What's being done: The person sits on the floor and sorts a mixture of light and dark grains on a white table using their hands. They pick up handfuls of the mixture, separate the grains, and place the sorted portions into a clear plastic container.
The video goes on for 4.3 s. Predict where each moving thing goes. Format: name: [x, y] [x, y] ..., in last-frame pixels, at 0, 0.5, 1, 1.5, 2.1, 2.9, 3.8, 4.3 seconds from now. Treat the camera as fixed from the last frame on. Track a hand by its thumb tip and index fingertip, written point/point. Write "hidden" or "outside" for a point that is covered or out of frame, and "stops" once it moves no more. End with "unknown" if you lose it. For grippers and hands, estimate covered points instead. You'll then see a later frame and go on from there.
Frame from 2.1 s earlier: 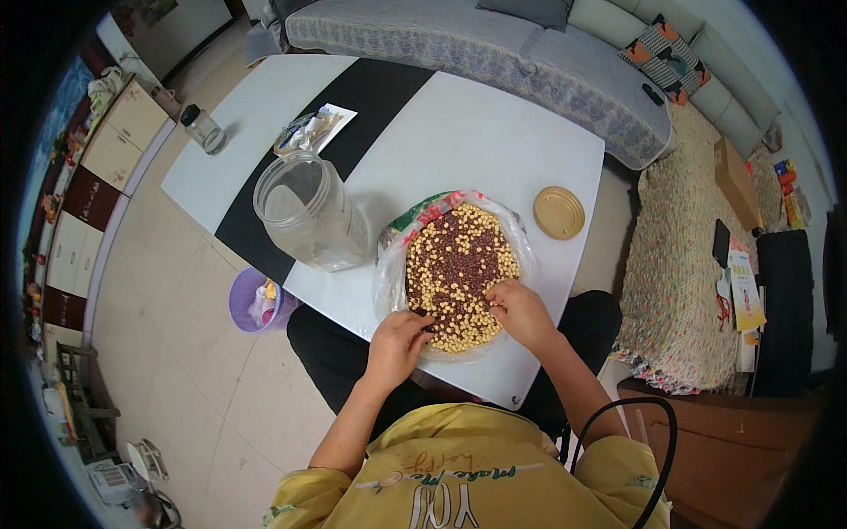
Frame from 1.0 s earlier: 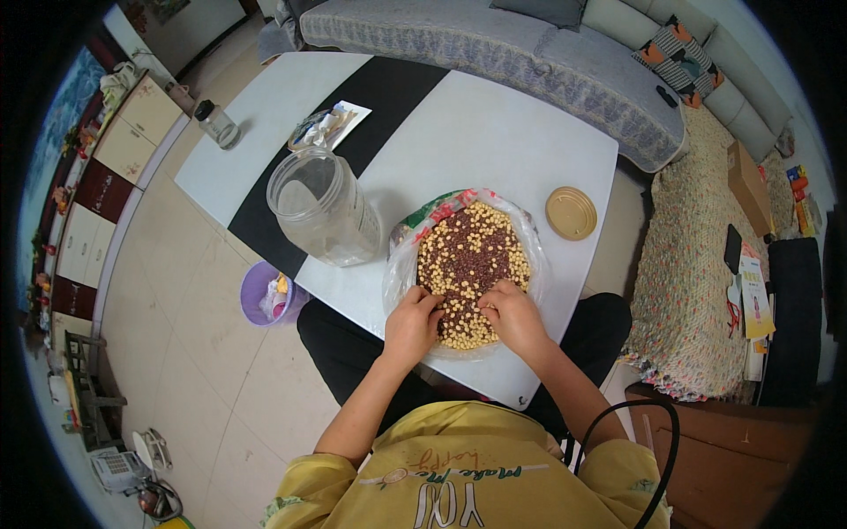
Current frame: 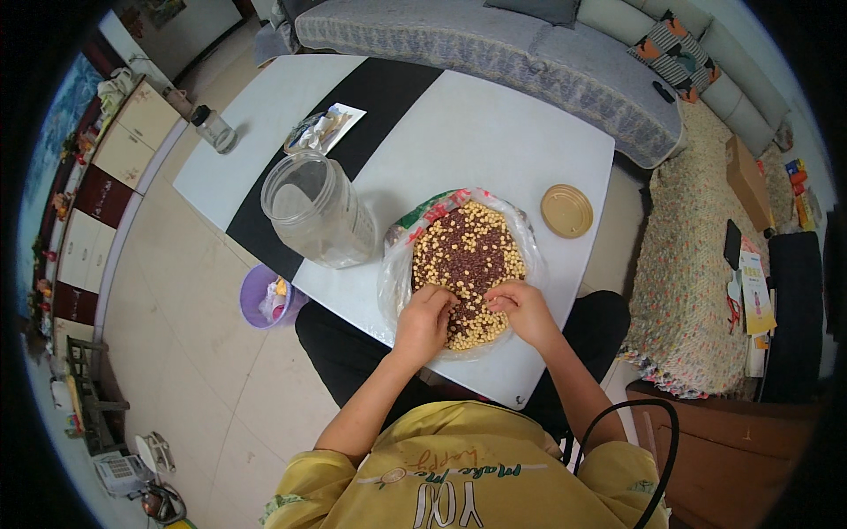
left hand: [448, 309]/[453, 300] [478, 314]/[480, 290] [449, 301]/[460, 291] [429, 297]/[429, 287] [263, 173]/[271, 148] [442, 306]/[448, 292] [436, 314]/[441, 296] [448, 343]/[446, 310]
right hand: [494, 301]/[486, 295] [492, 293]/[488, 281] [507, 303]/[503, 292] [498, 309]/[496, 299] [500, 309]/[498, 300] [480, 296]/[480, 277] [497, 317]/[494, 289] [485, 338]/[486, 296]

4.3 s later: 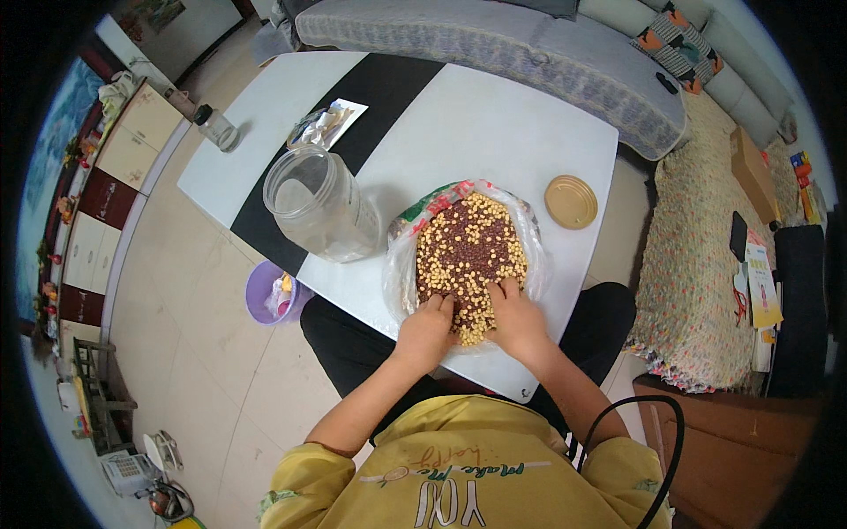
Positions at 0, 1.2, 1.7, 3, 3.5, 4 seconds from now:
left hand: [453, 336]/[450, 302] [440, 284]/[444, 269] [446, 317]/[452, 301] [421, 311]/[423, 287] [458, 302]/[458, 275] [444, 313]/[447, 294]
right hand: [491, 330]/[491, 288] [484, 296]/[480, 285] [508, 286]/[505, 279] [509, 294]/[508, 293] stops

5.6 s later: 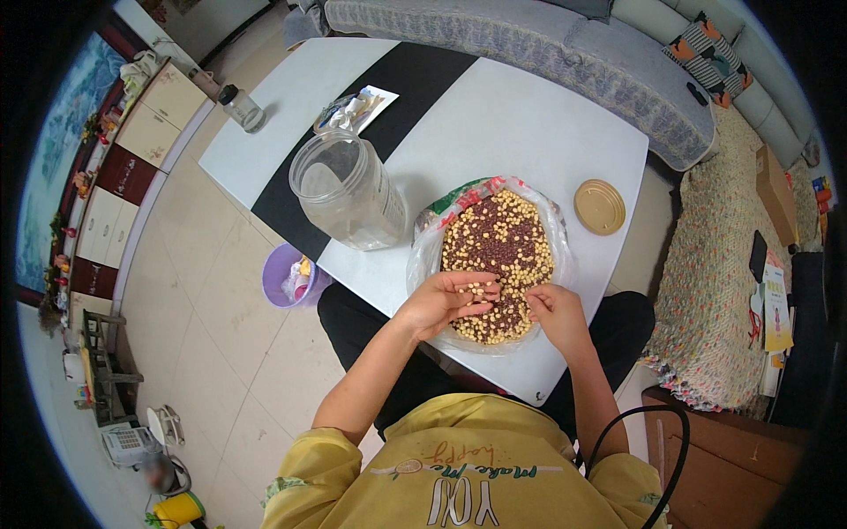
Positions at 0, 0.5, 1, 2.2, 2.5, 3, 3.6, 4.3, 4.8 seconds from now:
left hand: [475, 293]/[491, 280] [466, 289]/[469, 284] [466, 291]/[484, 278] [461, 286]/[477, 277] [457, 297]/[477, 274] [462, 293]/[485, 275] [464, 284]/[489, 275] [463, 294]/[477, 267] [482, 287]/[482, 278]
right hand: [529, 298]/[528, 296] [529, 297]/[530, 294] [505, 298]/[499, 290] [509, 290]/[494, 281] [519, 293]/[498, 279] [505, 288]/[496, 277] [491, 285]/[492, 280] [503, 283]/[505, 278] [506, 289]/[508, 285]

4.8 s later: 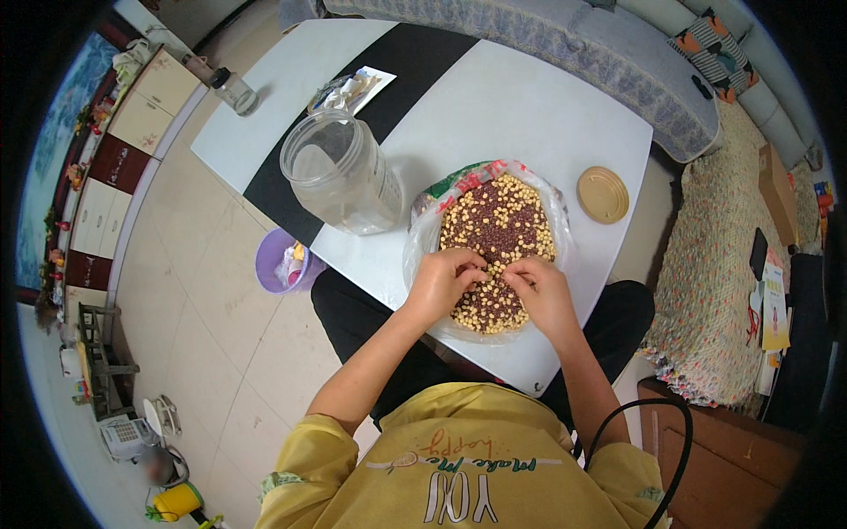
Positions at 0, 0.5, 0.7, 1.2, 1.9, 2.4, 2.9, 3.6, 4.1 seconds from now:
left hand: [481, 274]/[481, 265] [462, 298]/[472, 286] [466, 289]/[477, 281] [469, 279]/[487, 262] [469, 288]/[491, 255] [470, 279]/[487, 245] [422, 266]/[441, 247] [248, 260]/[248, 242] [462, 292]/[470, 265]
right hand: [505, 277]/[508, 272] [512, 293]/[511, 281] [513, 295]/[510, 280] [525, 282]/[511, 269] [526, 285]/[513, 269] [522, 285]/[513, 269] [524, 286]/[517, 272] [526, 282]/[523, 268] [502, 308]/[507, 281]

